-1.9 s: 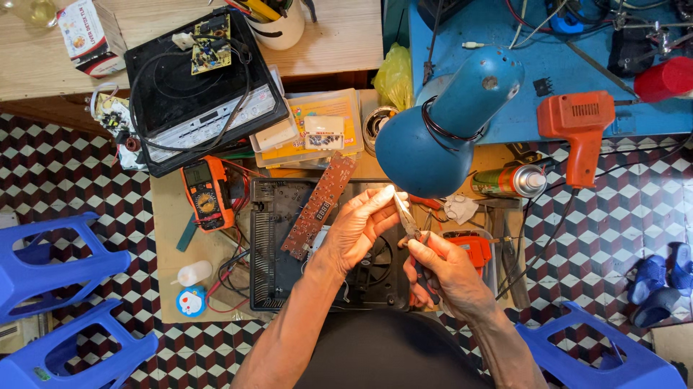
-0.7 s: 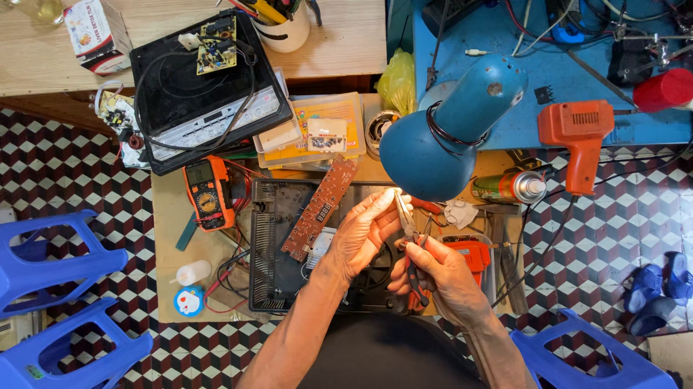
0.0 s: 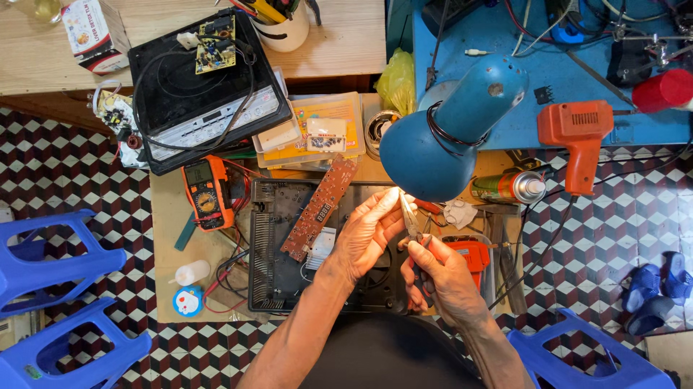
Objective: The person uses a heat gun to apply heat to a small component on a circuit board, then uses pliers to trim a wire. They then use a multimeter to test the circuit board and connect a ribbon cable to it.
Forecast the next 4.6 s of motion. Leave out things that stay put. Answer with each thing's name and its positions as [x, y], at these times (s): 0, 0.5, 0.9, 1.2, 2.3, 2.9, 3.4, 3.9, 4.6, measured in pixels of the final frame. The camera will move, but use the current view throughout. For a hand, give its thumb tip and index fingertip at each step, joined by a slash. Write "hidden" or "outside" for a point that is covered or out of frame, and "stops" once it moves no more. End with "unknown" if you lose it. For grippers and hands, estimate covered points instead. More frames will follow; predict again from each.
red-handled needle-nose pliers: [416, 242] [413, 242] [415, 241] [416, 239] [421, 242] [419, 242] [455, 243] [420, 253] [414, 252]
orange corded heat gun: [578, 135] [578, 135] [578, 135] [578, 135] [578, 135] [578, 135] [578, 135] [578, 135] [591, 106]
left hand: [388, 195]/[400, 193] [388, 192]/[400, 191] [389, 192]/[401, 191] [391, 192]/[401, 190] [392, 192]/[406, 192] [391, 193]/[406, 190] [369, 186]/[380, 185] [367, 209]/[372, 205] [384, 216]/[390, 213]
right hand: [417, 245]/[403, 248] [419, 244]/[400, 242] [420, 245]/[403, 245] [418, 246]/[403, 246] [427, 254]/[410, 251] [426, 254]/[408, 254] [457, 256]/[446, 266] [441, 236]/[442, 229] [562, 117]/[598, 90]

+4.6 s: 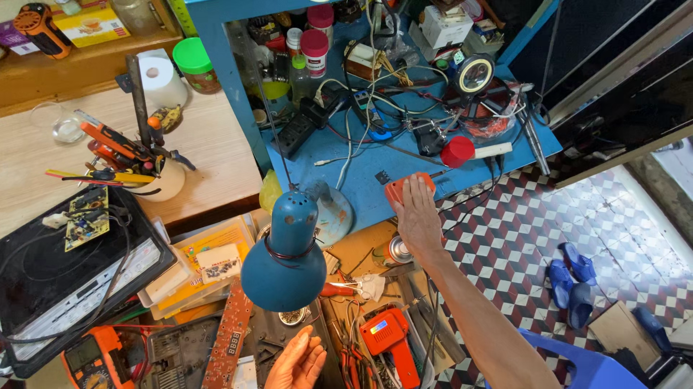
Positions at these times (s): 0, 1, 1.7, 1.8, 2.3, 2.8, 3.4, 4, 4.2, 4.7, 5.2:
orange corded heat gun: [412, 190] [413, 189] [403, 195] [409, 193] [390, 339] outside outside outside outside [382, 302] [392, 201]
left hand: [301, 337]/[308, 330] [312, 337]/[319, 329] [315, 352]/[316, 346] [297, 366]/[299, 360] outside outside/[212, 384] [280, 387]/outside outside outside/[311, 387] [336, 350]/[318, 316] outside
right hand: [396, 204]/[407, 180] [398, 201]/[409, 179] [411, 221]/[418, 215] [419, 221]/[424, 215] [390, 372]/[409, 343] outside outside outside outside [397, 326]/[409, 290] [397, 223]/[411, 208]

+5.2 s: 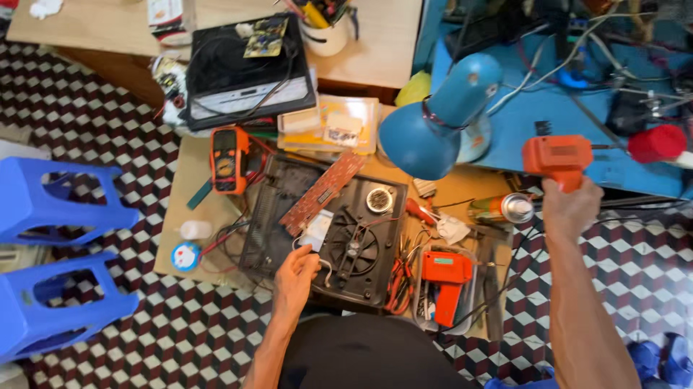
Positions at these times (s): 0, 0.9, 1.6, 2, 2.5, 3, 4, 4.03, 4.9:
left hand: [313, 259]/[309, 249] [310, 217]/[302, 185] [305, 218]/[301, 181] [305, 216]/[300, 181] [291, 216]/[288, 191] [325, 228]/[322, 216] [367, 177]/[374, 180] [369, 176]/[376, 178] [365, 202]/[359, 186]
right hand: [549, 184]/[575, 179] [330, 234]/[338, 226] [312, 243]/[324, 231] [324, 234]/[329, 229] [323, 233]/[329, 233] [354, 242]/[351, 241] [412, 182]/[409, 179] [411, 179]/[407, 177] [465, 231]/[461, 230]

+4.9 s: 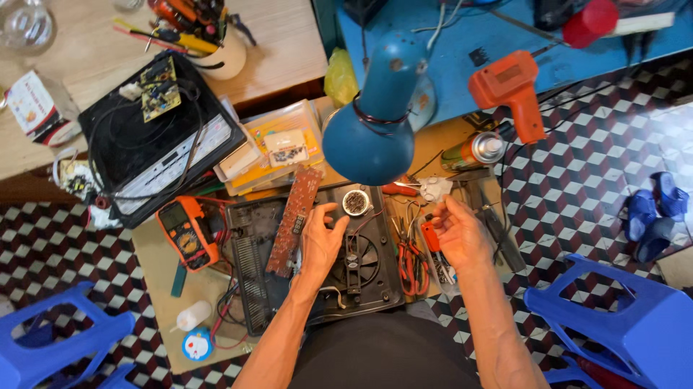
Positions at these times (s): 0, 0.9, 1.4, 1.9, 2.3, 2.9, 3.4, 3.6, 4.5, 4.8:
red multimeter probe: [221, 319] [221, 319] [221, 319] [221, 319] [221, 319] [221, 319] [221, 319] [221, 319] [221, 319] [251, 327]
black multimeter probe: [230, 295] [230, 295] [230, 295] [230, 295] [230, 295] [230, 295] [230, 295] [230, 295] [230, 295] [254, 283]
small round tin of screws: [355, 202] [359, 207] [356, 207] [349, 218] stops
left hand: [345, 220]/[332, 207] [361, 221]/[353, 194] [359, 220]/[349, 193] [393, 236]/[388, 220] [410, 232]/[408, 221] [368, 222]/[365, 217] [224, 306]/[230, 303] [167, 365]/[173, 358] [230, 354]/[241, 348] [216, 385]/[226, 374]
right hand: [452, 199]/[449, 199] [448, 212]/[443, 207] [450, 210]/[444, 204] [428, 231]/[421, 228] [413, 222]/[405, 223] [414, 181]/[409, 184] [376, 234]/[376, 243] [326, 287]/[326, 266] [237, 303]/[245, 305] [260, 290]/[272, 298]

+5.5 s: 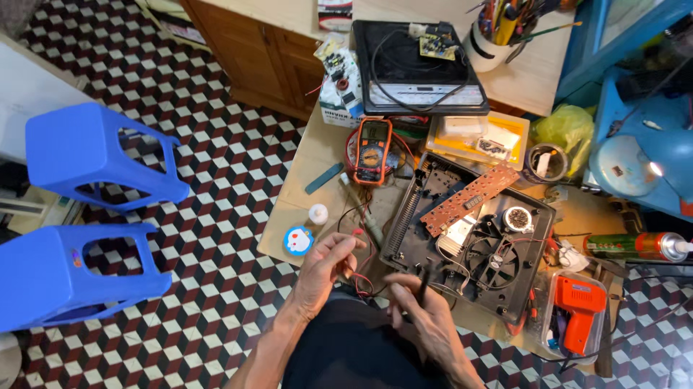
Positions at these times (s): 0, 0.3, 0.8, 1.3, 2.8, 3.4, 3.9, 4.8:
red multimeter probe: [356, 240] [390, 286] [398, 313] [369, 290] [370, 283] [359, 263] [342, 275] [338, 276]
black multimeter probe: [423, 284] [425, 319] [433, 313] [397, 287] [398, 273] [376, 263] [395, 257] [369, 245]
left hand: [349, 239]/[361, 246] [386, 310]/[388, 314] [345, 290]/[355, 287] [346, 244]/[353, 235] [360, 246]/[367, 237] [357, 244]/[362, 233] [352, 232]/[360, 229] [357, 241]/[367, 242]
right hand: [403, 292]/[390, 284] [419, 266]/[390, 256] [409, 287]/[397, 272] [380, 284]/[372, 270] [372, 283]/[364, 274] [357, 277]/[362, 266] [393, 277]/[388, 258] [371, 267]/[371, 248]

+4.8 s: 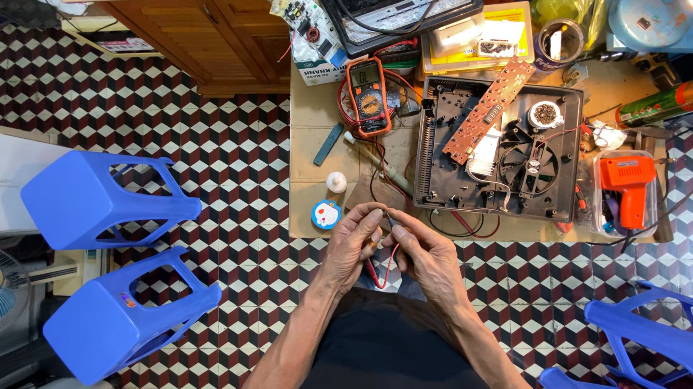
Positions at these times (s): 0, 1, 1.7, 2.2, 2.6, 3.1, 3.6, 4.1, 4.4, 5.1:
red multimeter probe: [369, 265] [365, 284] [329, 274] hidden hidden hidden hidden [343, 233] [343, 230] [348, 223]
black multimeter probe: [392, 225] [402, 226] [367, 231] [359, 233] [355, 230] [356, 232] [358, 231] [359, 229] [359, 226] [364, 221]
left hand: [375, 213]/[385, 209] [365, 225]/[380, 248] [331, 220]/[342, 226] [342, 230]/[340, 222] [346, 228]/[347, 223] [346, 227]/[346, 226] [348, 228]/[346, 228] [350, 223]/[346, 220] [350, 221]/[345, 218] [354, 216]/[349, 212]
right hand: [400, 234]/[392, 213] [406, 227]/[400, 213] [373, 224]/[367, 215] [361, 226]/[355, 218] [358, 228]/[353, 220] [360, 231]/[356, 223] [360, 231]/[355, 224] [363, 227]/[358, 221] [362, 223]/[358, 218] [368, 217]/[363, 211]

